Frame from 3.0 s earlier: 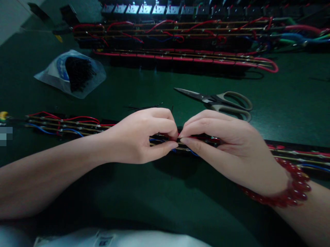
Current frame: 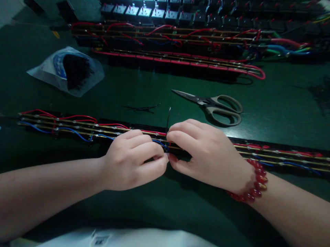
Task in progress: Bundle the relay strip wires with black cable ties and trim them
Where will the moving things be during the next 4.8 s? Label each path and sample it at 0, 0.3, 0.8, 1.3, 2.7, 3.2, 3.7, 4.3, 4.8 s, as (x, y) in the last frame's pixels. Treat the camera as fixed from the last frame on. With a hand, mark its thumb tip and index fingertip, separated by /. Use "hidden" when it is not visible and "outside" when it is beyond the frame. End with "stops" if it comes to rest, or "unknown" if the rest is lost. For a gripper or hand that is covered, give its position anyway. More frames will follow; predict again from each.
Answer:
grey-handled scissors: (208, 104) (208, 104) (208, 104) (208, 104) (208, 104) (208, 104) (216, 100) (248, 97) (216, 136)
black cable tie: (168, 152) (167, 151) (167, 151) (166, 151) (168, 150) (165, 153) (160, 159) (164, 157) (168, 156)
left hand: (162, 154)/(161, 162) (163, 157)/(163, 162) (164, 159)/(165, 162) (162, 155)/(164, 159) (161, 165)/(164, 166) (161, 163)/(162, 166) (160, 164)/(160, 169) (161, 169)/(159, 172) (165, 172)/(162, 172)
right hand: (171, 149)/(168, 144) (169, 148)/(166, 143) (168, 147)/(167, 142) (168, 148)/(166, 144) (170, 144)/(166, 141) (186, 130)/(182, 114) (219, 109)/(227, 104) (219, 122)/(249, 105) (207, 165)/(237, 150)

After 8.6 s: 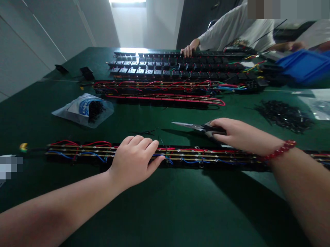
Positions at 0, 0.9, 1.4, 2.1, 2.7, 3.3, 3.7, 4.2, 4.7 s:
grey-handled scissors: (205, 129) (196, 131) (195, 130) (186, 129) stops
black relay strip with red and blue wires: (168, 155) (168, 155) (168, 155) (168, 155) (163, 154) (156, 153) (155, 153) (156, 153) (160, 153)
left hand: (163, 153)/(158, 144) (163, 156)/(154, 150) (164, 157)/(154, 152) (164, 158)/(157, 151) (161, 159)/(156, 143) (147, 155)/(136, 146) (147, 155)/(136, 145) (149, 156)/(138, 146) (147, 159)/(140, 144)
right hand: (210, 134)/(206, 131) (200, 132)/(198, 129) (197, 133)/(198, 128) (182, 157)/(182, 138) (175, 157)/(179, 149) (180, 154)/(185, 149) (177, 157)/(185, 147) (180, 157)/(188, 148) (190, 156)/(196, 146)

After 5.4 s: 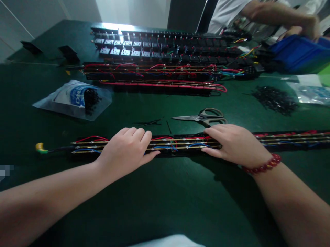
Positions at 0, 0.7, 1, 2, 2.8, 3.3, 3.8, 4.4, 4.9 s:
black cable tie: hidden hidden hidden (154, 117) (153, 118) (149, 124) (155, 113) (156, 113) (160, 118)
left hand: (156, 149)/(147, 138) (158, 147)/(147, 139) (158, 147)/(147, 140) (158, 149)/(148, 139) (157, 148)/(148, 137) (156, 147)/(149, 131) (156, 147)/(154, 124) (155, 149)/(161, 131) (156, 149)/(158, 130)
right hand: (201, 145)/(205, 135) (165, 120)/(163, 120) (155, 122)/(153, 123) (158, 119)/(155, 122) (152, 118)/(156, 123) (149, 123)/(157, 129) (150, 115)/(152, 124) (149, 115)/(138, 109) (149, 118)/(140, 108)

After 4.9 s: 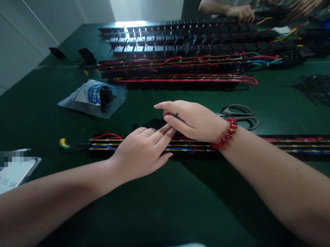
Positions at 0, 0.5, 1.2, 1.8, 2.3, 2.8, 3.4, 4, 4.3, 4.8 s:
black cable tie: (175, 116) (171, 117) (172, 117) (215, 145) (202, 148) (192, 146) (193, 144) (192, 137) stops
left hand: (170, 150)/(173, 129) (170, 148)/(169, 128) (168, 148)/(172, 126) (176, 153)/(171, 135) (188, 137)/(187, 141) (186, 138)/(182, 139) (182, 129)/(187, 134) (188, 130)/(185, 134) (186, 133)/(189, 135) (187, 132)/(191, 134)
right hand: (163, 116)/(154, 105) (166, 121)/(167, 119) (175, 114)/(173, 118) (215, 143)/(217, 144) (207, 151)/(204, 152) (198, 149)/(195, 153) (195, 148)/(198, 151) (196, 142)/(197, 146) (194, 136)/(196, 140) (194, 136)/(195, 138)

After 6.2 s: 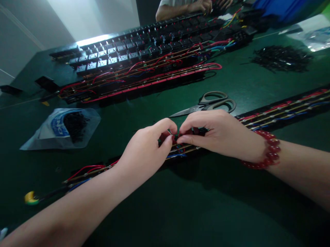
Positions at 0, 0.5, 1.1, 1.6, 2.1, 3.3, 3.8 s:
left hand: (171, 136)/(176, 136) (172, 136)/(177, 138) (181, 137)/(180, 139) (176, 135)/(178, 139) (174, 133)/(177, 136) (173, 138)/(179, 142) (175, 138)/(179, 142)
right hand: (177, 139)/(180, 139) (177, 140)/(181, 140) (178, 141)/(181, 142) (178, 142)/(182, 143) (181, 137)/(182, 141) (184, 134)/(186, 138) (183, 133)/(185, 136)

